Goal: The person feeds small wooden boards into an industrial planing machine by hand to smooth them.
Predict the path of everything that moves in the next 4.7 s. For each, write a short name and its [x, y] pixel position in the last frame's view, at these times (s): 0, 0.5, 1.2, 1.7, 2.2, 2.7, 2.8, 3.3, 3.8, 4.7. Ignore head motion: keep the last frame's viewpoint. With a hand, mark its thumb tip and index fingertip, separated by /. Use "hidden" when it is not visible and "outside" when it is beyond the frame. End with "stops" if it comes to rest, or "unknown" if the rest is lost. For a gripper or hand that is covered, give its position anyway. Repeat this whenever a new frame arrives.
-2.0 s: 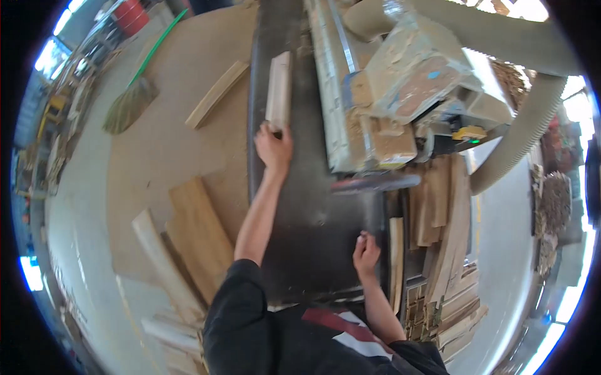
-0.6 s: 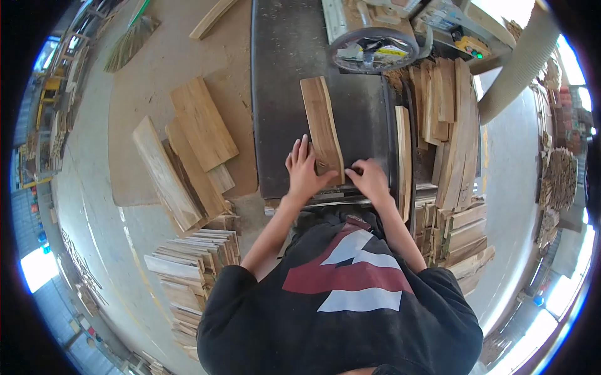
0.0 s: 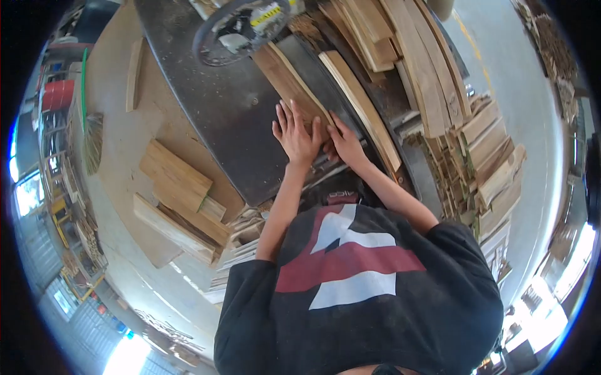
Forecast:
brown board with pale wavy edge: [292, 89] [294, 83] [283, 65] [283, 67] [273, 124] [232, 161] [237, 167] [249, 167] [253, 154] [254, 152]
long narrow tan wooden strip: [362, 106] [362, 106] [362, 106] [362, 106] [362, 106] [362, 106] [362, 106] [360, 103] [301, 114] [266, 137]
left hand: [318, 120]/[292, 101] [314, 107]/[288, 88] [298, 90]/[264, 75] [295, 94]/[266, 77] [274, 144]/[278, 110] [255, 177]/[224, 189] [260, 190]/[234, 202] [277, 196]/[252, 192] [285, 183]/[265, 175] [283, 181]/[272, 168]
right hand: [329, 130]/[330, 114] [325, 118]/[325, 105] [307, 91]/[310, 81] [305, 89]/[309, 78] [332, 152]/[326, 132] [371, 125]/[380, 95] [390, 117]/[401, 91] [373, 131]/[384, 105] [320, 142]/[335, 111] [284, 148]/[291, 122]

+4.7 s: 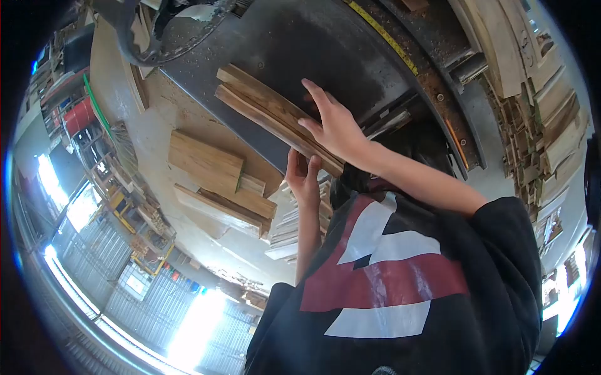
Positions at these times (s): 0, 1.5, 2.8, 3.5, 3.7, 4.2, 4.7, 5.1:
brown board with pale wavy edge: [274, 127] [234, 128] [250, 113] [253, 140] [252, 140] [250, 138] [249, 139] [267, 116]
long narrow tan wooden strip: [282, 110] [257, 121] [274, 124] [280, 120] [279, 120] [281, 119] stops
left hand: [315, 156]/[301, 139] [256, 127]/[249, 122] [259, 125]/[254, 120] [260, 126]/[253, 124] [261, 124]/[255, 123] [264, 125]/[258, 123] [260, 127]/[248, 126] [267, 118]/[256, 114]
right hand: [308, 119]/[307, 84] [289, 149]/[267, 127] [312, 162]/[285, 132] [312, 153]/[300, 116] [309, 154]/[298, 121] [310, 155]/[300, 119] [313, 153]/[298, 119] [312, 147]/[303, 107]

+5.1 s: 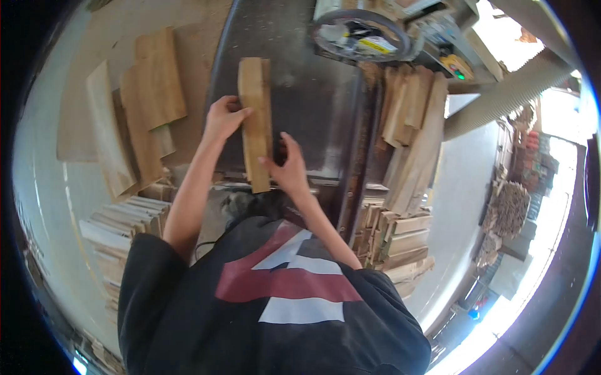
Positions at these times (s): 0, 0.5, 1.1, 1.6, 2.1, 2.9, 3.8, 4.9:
brown board with pale wavy edge: [266, 112] [312, 97] [316, 101] [339, 105] [339, 91] [344, 63] stops
long narrow tan wooden strip: [254, 122] [299, 102] [267, 100] [267, 100] [267, 100] [268, 106] [265, 106] [326, 126]
left hand: [249, 112]/[238, 100] [293, 95]/[281, 80] [311, 137]/[313, 107] [338, 124]/[333, 101] [340, 105]/[335, 82] [278, 133]/[258, 112] [279, 108]/[275, 110] [323, 131]/[332, 149]
right hand: [263, 159]/[285, 133] [276, 148]/[307, 121] [316, 151]/[332, 134] [328, 155]/[338, 143] [330, 129]/[336, 122] [338, 63]/[349, 66] [316, 178]/[315, 172] [326, 181]/[333, 172]

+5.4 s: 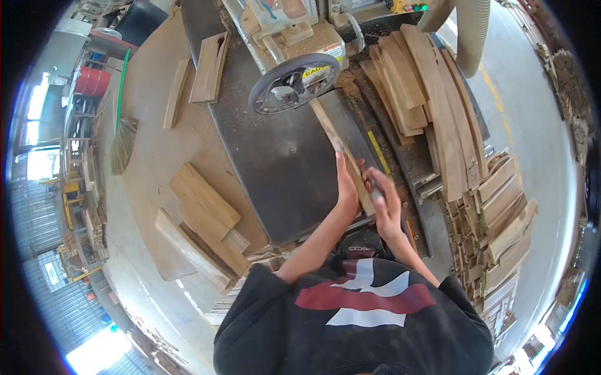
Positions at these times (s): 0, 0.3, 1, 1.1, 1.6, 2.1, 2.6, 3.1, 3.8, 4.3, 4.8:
long narrow tan wooden strip: [344, 155] [362, 172] [381, 146] [384, 152] stops
wide board with dark split: [208, 68] [208, 68] [223, 91] [241, 113] [234, 141] [336, 155] [324, 134] [312, 115] hidden hidden hidden
curved light wooden slat: [176, 93] [176, 93] [176, 93] [176, 93] [176, 93] [176, 93] [176, 93] [176, 93] [176, 93] [178, 88] [213, 119]
left hand: [335, 153]/[363, 165] [319, 164]/[315, 170] [239, 112]/[214, 104] [250, 144]/[228, 124] [254, 148]/[225, 148] [349, 208]/[332, 172] [326, 180]/[311, 142] [311, 144]/[288, 120] [335, 209]/[339, 184] [172, 118]/[158, 110] [204, 141]/[209, 133]
right hand: [374, 198]/[378, 170] [381, 218]/[380, 204] [392, 195]/[400, 179] [394, 192]/[402, 176] [397, 191]/[402, 177] [365, 192]/[373, 176] [348, 157]/[350, 145] [330, 124]/[333, 115] [353, 178]/[352, 166] [347, 171]/[348, 159] [343, 174]/[342, 165]

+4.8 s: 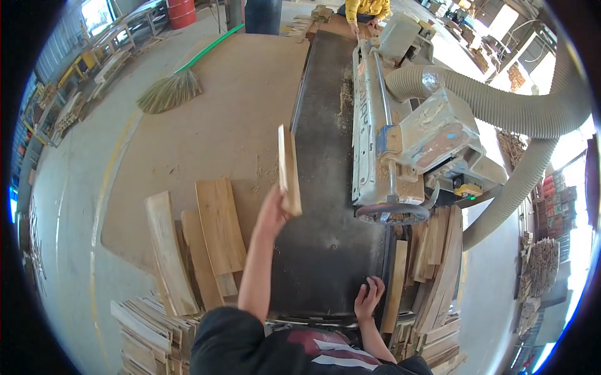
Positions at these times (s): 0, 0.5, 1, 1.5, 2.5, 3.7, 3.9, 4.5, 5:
brown board with pale wavy edge: hidden hidden [342, 86] [342, 86] [294, 179] [337, 285] [336, 285] [297, 266] [303, 265]
curved light wooden slat: [289, 171] [354, 272] [374, 259] [379, 240] hidden hidden hidden hidden hidden
left hand: [286, 189]/[286, 182] [348, 305]/[336, 279] [374, 286]/[366, 265] [382, 246]/[371, 229] [305, 207]/[295, 195] [362, 299]/[326, 256] [357, 301]/[323, 261] [286, 237]/[277, 225] [314, 285]/[292, 270]
right hand: [364, 286]/[368, 280] [343, 317]/[343, 319] [373, 300]/[361, 308] [379, 259]/[371, 268] [372, 265]/[366, 265] [331, 331]/[326, 307] [334, 330]/[328, 307] [388, 282]/[403, 272] [386, 296]/[398, 290]

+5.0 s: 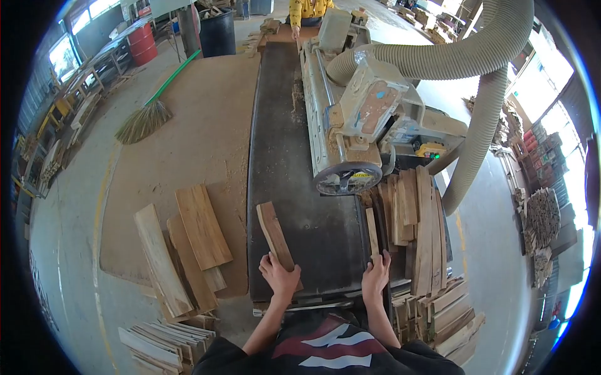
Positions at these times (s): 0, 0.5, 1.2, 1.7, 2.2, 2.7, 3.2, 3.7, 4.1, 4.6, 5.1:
brown board with pale wavy edge: [277, 244] [291, 251] [292, 251] [280, 249] [338, 245] [341, 219] [338, 209] [344, 209] [342, 205] hidden hidden
long narrow tan wooden strip: [375, 246] [326, 246] [292, 253] [293, 251] [350, 246] [352, 240] stops
left hand: [294, 265]/[270, 254] [298, 268]/[285, 257] [296, 270]/[285, 257] [285, 271]/[276, 250] [337, 274]/[335, 254] [345, 221]/[339, 206] [336, 200]/[328, 197] [344, 233]/[338, 209] [340, 220]/[334, 212] [326, 195]/[325, 194] [284, 162]/[267, 153]
right hand: [370, 265]/[378, 255] [329, 259]/[335, 252] [297, 263]/[306, 251] [298, 257]/[302, 242] [351, 257]/[359, 246] [353, 269]/[363, 257] [351, 262]/[362, 249] [352, 263]/[361, 251] [351, 263]/[359, 251] stops

